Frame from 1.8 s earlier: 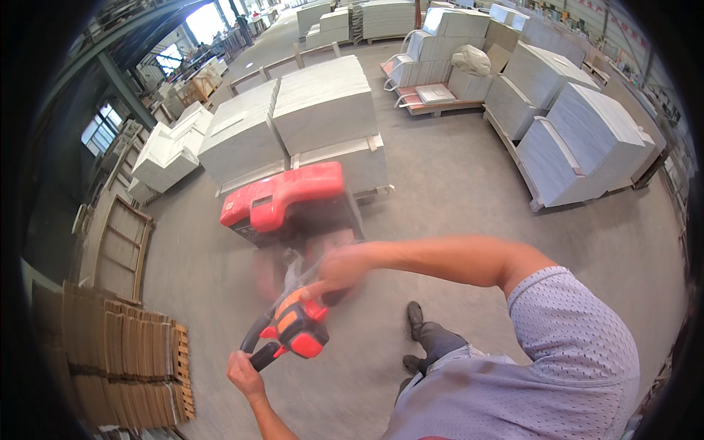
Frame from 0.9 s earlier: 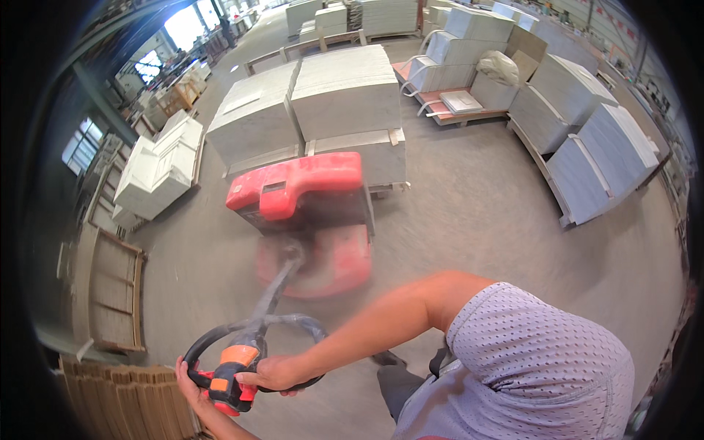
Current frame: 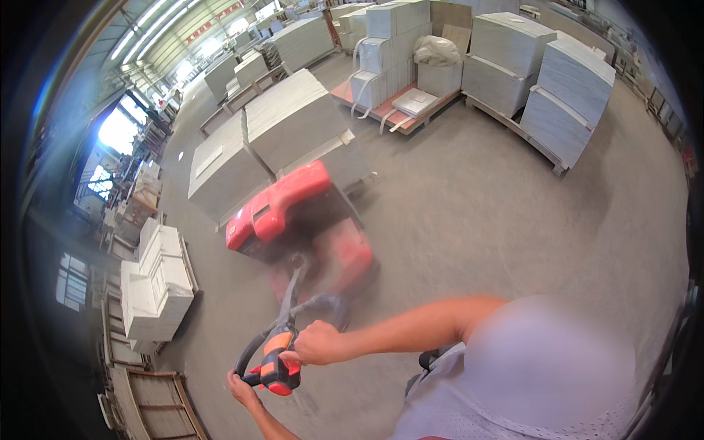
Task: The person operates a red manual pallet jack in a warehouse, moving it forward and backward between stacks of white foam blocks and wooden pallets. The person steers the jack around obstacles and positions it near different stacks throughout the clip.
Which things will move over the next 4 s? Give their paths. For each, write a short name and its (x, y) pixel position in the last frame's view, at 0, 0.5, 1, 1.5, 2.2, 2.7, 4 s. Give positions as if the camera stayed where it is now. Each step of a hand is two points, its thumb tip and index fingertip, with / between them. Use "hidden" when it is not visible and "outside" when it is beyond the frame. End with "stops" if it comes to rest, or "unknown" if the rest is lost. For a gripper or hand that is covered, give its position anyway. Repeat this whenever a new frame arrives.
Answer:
red pallet jack: (295, 229) (272, 188) (246, 162) (244, 141) (231, 137) (221, 132) (202, 139)
wooden pallet stacked with white slabs: (269, 141) (255, 122) (235, 110) (243, 96) (237, 98) (232, 95) (215, 106)
left hand: (234, 373)/(235, 368) (229, 296)/(234, 309) (233, 225)/(239, 242) (232, 189)/(238, 204) (218, 177)/(221, 190) (200, 175)/(203, 185) (181, 179)/(182, 185)
right hand: (286, 359)/(317, 353) (260, 266)/(290, 265) (268, 189)/(283, 185) (264, 157)/(272, 156) (240, 151)/(251, 150) (220, 150)/(231, 150) (191, 159)/(201, 159)

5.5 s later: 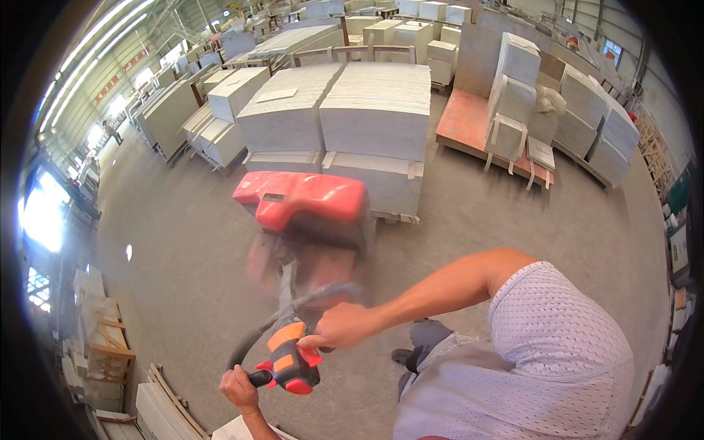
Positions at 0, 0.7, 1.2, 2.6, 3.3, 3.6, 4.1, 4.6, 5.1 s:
red pallet jack: (301, 233) (298, 225) (371, 162) (249, 147) (266, 105) (252, 93) (293, 76) (318, 62) (324, 47)
wooden pallet stacked with white slabs: (336, 126) (323, 141) (404, 80) (262, 88) (278, 64) (261, 57) (307, 39) (332, 32) (337, 20)
left hand: (236, 366)/(246, 377) (247, 326)/(252, 338) (271, 287)/(276, 301) (195, 205)/(196, 216) (225, 145)/(224, 153) (221, 127)/(220, 133) (242, 106)/(241, 113) (272, 87)/(270, 93) (286, 69)/(284, 74)
right hand: (300, 346)/(340, 341) (295, 313)/(333, 312) (358, 285)/(391, 277) (209, 207)/(226, 221) (237, 144)/(249, 154) (229, 122)/(240, 132) (253, 99)/(263, 110) (283, 81)/(292, 90) (296, 64)/(306, 71)

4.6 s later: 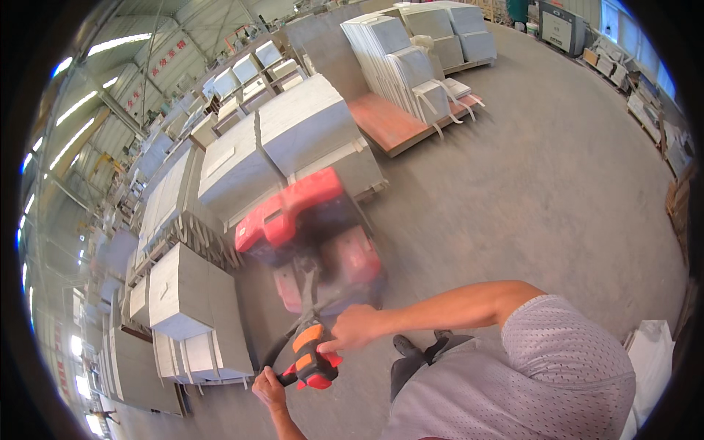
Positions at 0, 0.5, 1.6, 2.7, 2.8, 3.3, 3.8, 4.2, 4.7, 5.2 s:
red pallet jack: (306, 240) (261, 203) (256, 192) (261, 182) (253, 183) (228, 200) (183, 239) (158, 287) (189, 325) outside
wooden pallet stacked with white slabs: (280, 148) (242, 131) (242, 139) (280, 153) stops
left hand: (265, 368)/(272, 378) (229, 305)/(235, 316) (224, 273)/(229, 283) (225, 272)/(223, 275) (214, 268)/(216, 278) (201, 278)/(206, 290) (179, 296)/(181, 304) (163, 330)/(166, 338) (194, 382)/(200, 389) outside
right hand: (321, 352)/(351, 341) (265, 283)/(294, 278) (262, 257)/(263, 242) (270, 257)/(261, 241) (257, 257)/(250, 241) (237, 266)/(234, 250) (203, 289)/(198, 271) (189, 329)/(185, 310) (235, 386)/(222, 357) outside

